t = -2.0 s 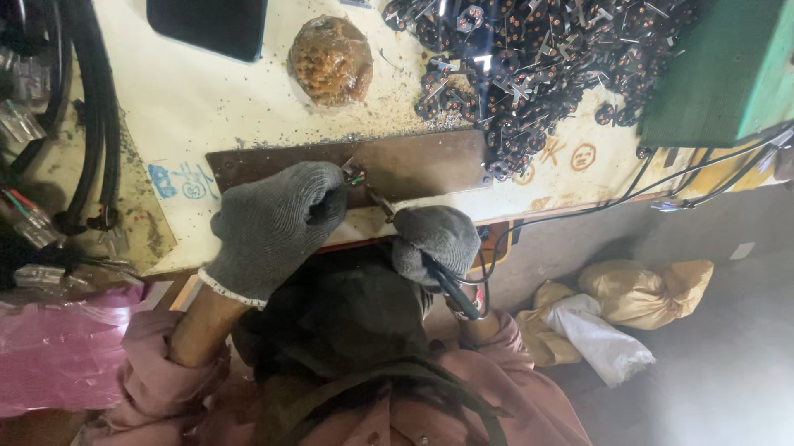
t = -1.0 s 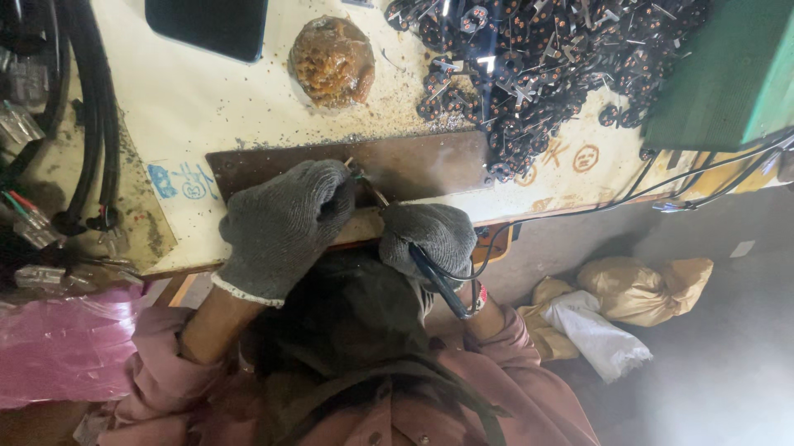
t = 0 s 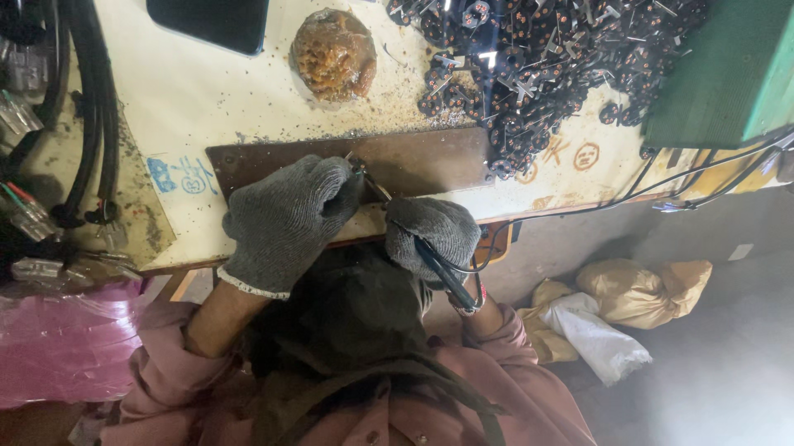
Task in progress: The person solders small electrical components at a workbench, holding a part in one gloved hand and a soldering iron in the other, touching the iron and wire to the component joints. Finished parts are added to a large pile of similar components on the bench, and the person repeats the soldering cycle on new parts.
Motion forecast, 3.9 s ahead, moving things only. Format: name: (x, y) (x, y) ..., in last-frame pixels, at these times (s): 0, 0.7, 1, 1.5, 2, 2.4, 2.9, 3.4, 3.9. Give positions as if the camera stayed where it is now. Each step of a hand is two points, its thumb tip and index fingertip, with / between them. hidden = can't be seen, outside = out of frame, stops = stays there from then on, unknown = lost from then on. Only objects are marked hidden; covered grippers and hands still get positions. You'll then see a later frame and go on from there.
soldering iron: (422, 245) (426, 196) (430, 197) (469, 209) (404, 173) (387, 211) (421, 208) stops
black smartphone: (207, 17) (207, 17) (207, 17) (207, 17) (207, 17) (207, 17) outside outside outside
black cable with round switch contact attached: (355, 171) (365, 120) (370, 122) (356, 147) (350, 158) (346, 167) (340, 189) stops
left hand: (356, 183)/(346, 172) (362, 131)/(355, 121) (367, 129)/(359, 112) (355, 160)/(347, 156) (360, 163)/(347, 155) (370, 161)/(354, 163) unknown
right hand: (391, 219)/(394, 209) (397, 172)/(399, 162) (401, 169)/(405, 153) (434, 166)/(435, 143) (379, 143)/(393, 129) (371, 208)/(366, 195) (376, 183)/(390, 176) (377, 175)/(384, 167) (375, 173)/(385, 169)

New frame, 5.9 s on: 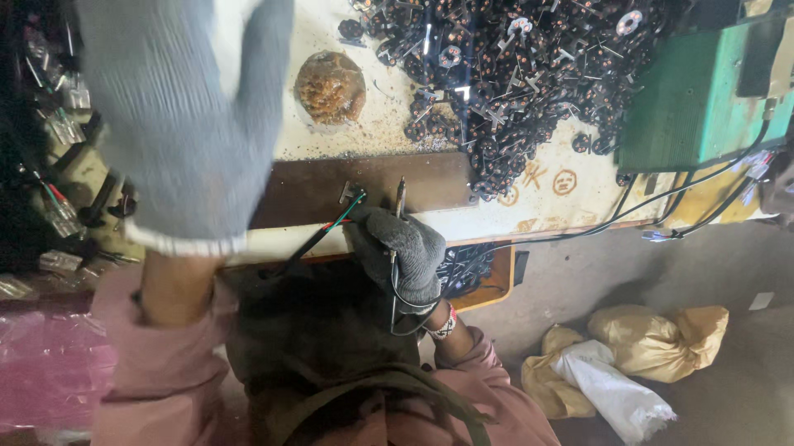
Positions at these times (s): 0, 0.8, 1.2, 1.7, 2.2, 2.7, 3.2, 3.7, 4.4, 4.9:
soldering iron: (395, 254) (436, 288) (391, 257) (414, 249) (421, 234) (389, 232) (388, 233) (389, 232) (398, 256) (401, 254)
black cable with round switch contact attached: (319, 234) (299, 207) (321, 225) (324, 219) (253, 97) (337, 220) (338, 202) (340, 198) stops
right hand: (349, 229)/(367, 224) (366, 227)/(370, 208) (332, 239)/(336, 228) (363, 249)/(377, 229) (381, 214)/(399, 200) (352, 224)/(362, 194) (344, 229)/(363, 200) (348, 220)/(362, 194) (368, 240)/(371, 226) (367, 237)/(373, 225)

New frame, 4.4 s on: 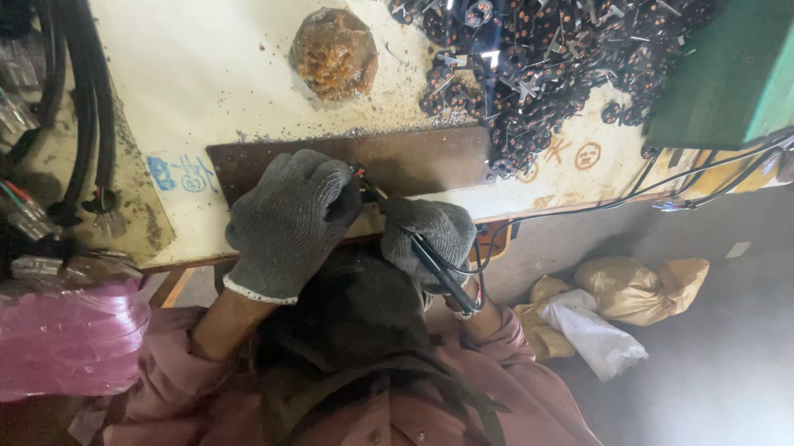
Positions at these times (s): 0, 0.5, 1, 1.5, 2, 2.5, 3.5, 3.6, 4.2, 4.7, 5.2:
soldering iron: (418, 242) (421, 240) (421, 243) (419, 243) (413, 245) (476, 268) (394, 233) (440, 223) (401, 230) (467, 219) (457, 213)
black cable with round switch contact attached: (356, 175) (356, 176) (357, 183) (357, 174) (356, 175) (317, 179) (313, 175) (333, 183) (361, 121) (404, 24) hidden
left hand: (352, 184)/(345, 180) (352, 191)/(347, 182) (354, 189)/(345, 183) (355, 191)/(346, 181) (352, 192)/(346, 180) (322, 192)/(315, 181) (306, 179)/(308, 182) (324, 186)/(326, 186) (355, 202)/(352, 185) (395, 246)/(391, 201) (153, 123)/(103, 100)
right hand: (385, 225)/(388, 211) (384, 221)/(391, 209) (384, 225)/(392, 213) (381, 224)/(389, 216) (383, 228)/(388, 214) (432, 235)/(433, 214) (394, 210)/(385, 178) (414, 186)/(420, 160) (390, 217)/(384, 198) (447, 187)/(446, 180) (431, 182)/(428, 174)

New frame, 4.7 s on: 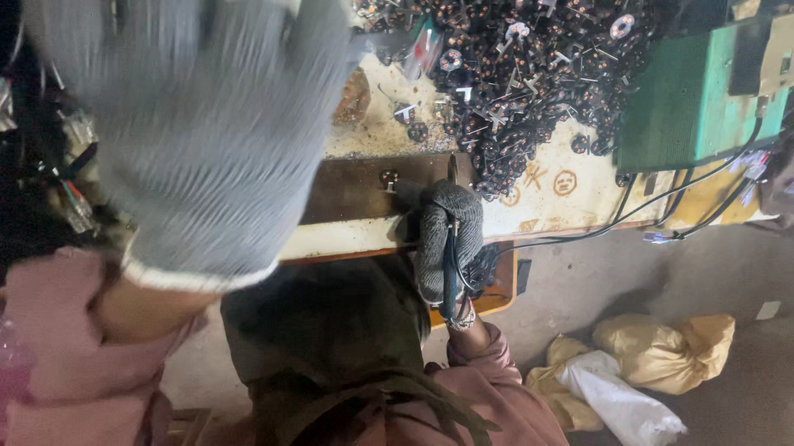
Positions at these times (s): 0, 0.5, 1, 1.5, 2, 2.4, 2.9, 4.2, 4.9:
soldering iron: (452, 235) (441, 228) (459, 258) (406, 248) (411, 247) (406, 264) (416, 244) (424, 254) (412, 257)
black cable with red and green wires: hidden (127, 78) (54, 183) (343, 230) (339, 238) (335, 234) (345, 237) (350, 195) (227, 265)
left hand: (372, 232)/(367, 188) (178, 144)/(140, 122) (100, 175)/(66, 148) (334, 249)/(331, 229) (330, 250)/(329, 233) (326, 244)/(329, 238) (335, 249)/(330, 235) (346, 205)/(337, 199) (360, 202)/(340, 200)
right hand: (432, 205)/(432, 201) (416, 199)/(414, 194) (419, 215)/(416, 218) (409, 207)/(425, 208) (358, 245)/(370, 230) (349, 264)/(364, 237) (359, 253)/(371, 223) (385, 231)/(398, 208) (380, 243)/(389, 221)

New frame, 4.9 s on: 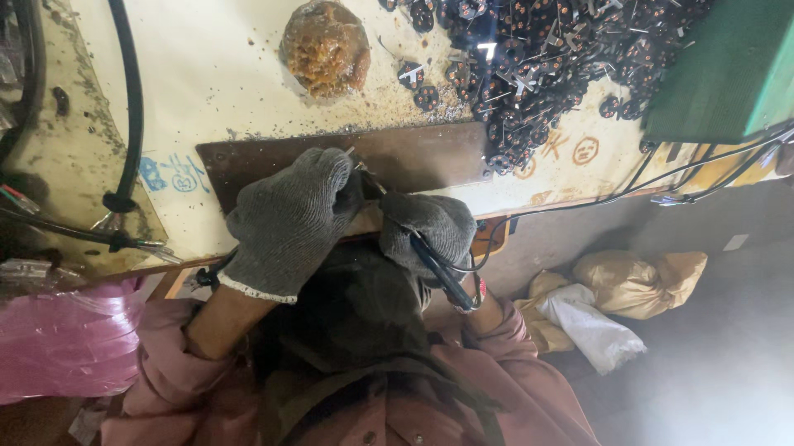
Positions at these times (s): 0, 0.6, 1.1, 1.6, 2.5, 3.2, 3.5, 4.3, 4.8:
soldering iron: (419, 243) (421, 241) (424, 232) (419, 239) (444, 219) (438, 212) (384, 203) (370, 254) (403, 240)
black cable with red and green wires: (216, 268) (210, 276) (203, 267) (204, 272) (198, 274) (204, 264) (204, 266) (320, 199) (327, 200)
small round black switch contact: (357, 166) (357, 166) (357, 166) (357, 166) (343, 180) (350, 177) stops
left hand: (362, 185)/(338, 184) (351, 175)/(333, 181) (353, 174)/(334, 174) (355, 176)/(337, 176) (337, 185)/(323, 193) (345, 187)/(327, 192) (349, 193)/(330, 188) (349, 186)/(332, 190) (348, 182)/(333, 188)
right hand: (384, 227)/(394, 204) (387, 223)/(395, 203) (388, 221)/(397, 204) (390, 219)/(396, 204) (419, 223)/(426, 198) (409, 185)/(401, 189) (361, 168)/(378, 140) (353, 234)/(349, 215) (359, 224)/(373, 201)

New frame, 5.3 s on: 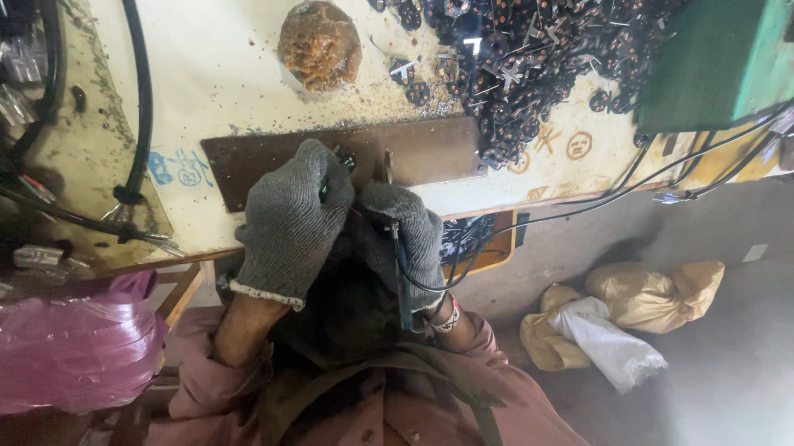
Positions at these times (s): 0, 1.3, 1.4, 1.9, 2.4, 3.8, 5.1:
soldering iron: (397, 238) (448, 218) (437, 213) (415, 214) (405, 208) (411, 239) (410, 233)
black cable with red and green wires: (325, 190) (231, 97) (231, 44) (322, 166) (349, 180) (347, 168) (347, 167)
small round black switch contact: (347, 162) (222, 75) (218, 18) (316, 148) (350, 171) stops
left hand: (344, 172)/(328, 180) (278, 124)/(267, 126) (267, 82)/(255, 79) (326, 176)/(319, 170) (342, 183)/(342, 170) (346, 175)/(339, 168) (343, 179)/(335, 169)
right hand: (361, 213)/(374, 194) (386, 192)/(393, 174) (386, 183)/(389, 168) (372, 185)/(377, 166) (364, 187)/(373, 162) (387, 211)/(385, 206) (377, 217)/(382, 202)

